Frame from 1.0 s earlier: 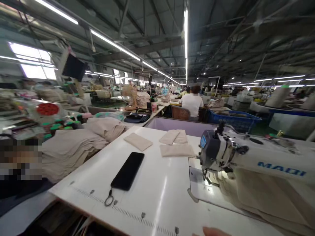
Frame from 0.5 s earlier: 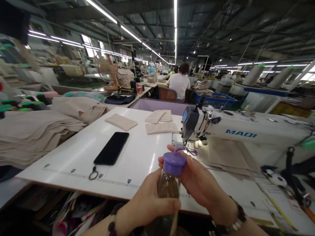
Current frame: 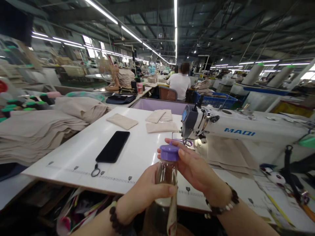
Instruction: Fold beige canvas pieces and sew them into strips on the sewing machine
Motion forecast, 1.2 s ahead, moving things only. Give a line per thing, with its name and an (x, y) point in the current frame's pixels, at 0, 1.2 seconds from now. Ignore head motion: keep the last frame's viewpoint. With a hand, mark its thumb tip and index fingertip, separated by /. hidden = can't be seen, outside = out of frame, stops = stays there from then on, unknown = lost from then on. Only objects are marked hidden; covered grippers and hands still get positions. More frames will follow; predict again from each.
clear bottle with purple lid: (165, 187) (174, 174)
left hand: (179, 190)/(175, 175) (184, 199)/(191, 180)
right hand: (179, 149)/(168, 141) (204, 135)/(174, 119)

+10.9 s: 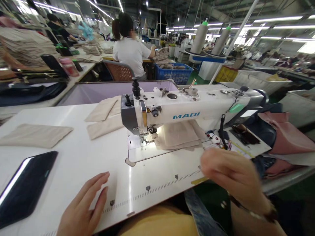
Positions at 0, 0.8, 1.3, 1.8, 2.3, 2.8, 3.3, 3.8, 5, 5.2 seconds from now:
beige canvas piece: (179, 134) (177, 134) (173, 134) (174, 135) (176, 130) (175, 170) (121, 177) (127, 175) (121, 181) (121, 180)
left hand: (106, 191)/(111, 173) (119, 189)/(124, 177) (119, 189)/(124, 178) (116, 189)/(122, 179) (117, 189)/(123, 179) (147, 183)/(159, 172) (93, 194)/(100, 186) (98, 191)/(99, 197) (98, 196)/(104, 183) (99, 194)/(104, 182)
right hand: (199, 167)/(195, 167) (173, 144)/(175, 147) (179, 135)/(178, 139) (177, 137)/(175, 142) (181, 129)/(182, 131) (158, 199)/(161, 206) (166, 211)/(155, 181) (152, 172)/(150, 169) (150, 174)/(150, 169) (150, 174)/(150, 169)

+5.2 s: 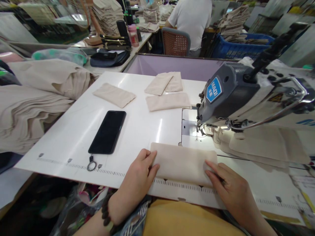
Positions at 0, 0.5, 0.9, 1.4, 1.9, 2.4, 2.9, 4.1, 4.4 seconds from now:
beige canvas piece: (183, 164) (181, 163) (180, 162) (179, 162) (183, 163) (182, 161) (169, 160) (195, 128) (195, 130)
left hand: (156, 163)/(158, 153) (158, 161)/(158, 153) (159, 161)/(158, 152) (160, 160)/(158, 153) (165, 157)/(160, 154) (185, 168)/(183, 151) (162, 161)/(152, 138) (194, 133)/(198, 127) (195, 132)/(197, 127)
right hand: (210, 171)/(205, 164) (210, 170)/(204, 164) (211, 169)/(204, 162) (210, 169)/(204, 161) (209, 167)/(210, 159) (184, 175)/(183, 157) (183, 174)/(182, 156) (207, 149)/(200, 144) (207, 149)/(199, 143)

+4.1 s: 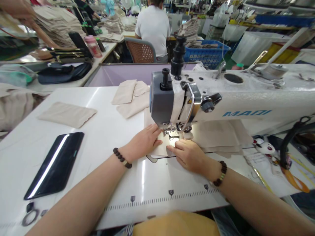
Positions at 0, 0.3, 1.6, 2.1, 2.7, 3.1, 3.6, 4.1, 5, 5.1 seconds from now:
beige canvas piece: (161, 134) (162, 136) (158, 130) (156, 125) (154, 119) (153, 120) (152, 121) (136, 150) (139, 143) (139, 140)
left hand: (162, 140)/(164, 132) (162, 138)/(163, 132) (164, 147)/(163, 150) (162, 141)/(162, 144) (162, 136)/(162, 140) (163, 136)/(163, 139) (162, 137)/(163, 138) (167, 157)/(163, 158) unknown
right hand: (175, 153)/(169, 150) (175, 152)/(168, 148) (175, 152)/(168, 148) (176, 148)/(167, 141) (176, 149)/(168, 142) (176, 148)/(168, 142) (176, 148)/(168, 143) (176, 151)/(168, 148) (175, 153)/(168, 150) (175, 151)/(167, 147)

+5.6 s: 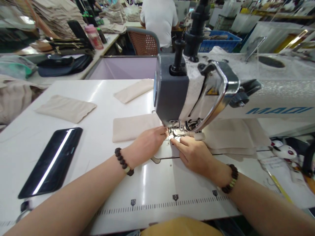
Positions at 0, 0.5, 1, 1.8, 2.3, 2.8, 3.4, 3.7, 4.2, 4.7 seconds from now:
beige canvas piece: (140, 127) (140, 125) (132, 163) (151, 159) (162, 132) (162, 129) (162, 128) (161, 128) (157, 123) (157, 123)
left hand: (165, 138)/(170, 139) (164, 136)/(169, 135) (139, 182)/(153, 167) (145, 168)/(149, 154) (167, 149)/(167, 141) (166, 144)/(168, 137) (166, 145)/(167, 141) (167, 149)/(170, 150) (168, 140)/(169, 139) (167, 136)/(169, 133)
right hand: (180, 149)/(171, 140) (181, 150)/(171, 141) (186, 149)/(175, 148) (184, 152)/(176, 153) (181, 154)/(174, 152) (179, 151)/(173, 148) (179, 151)/(172, 148) (179, 152)/(172, 148) (180, 148)/(173, 143) (180, 148)/(173, 143)

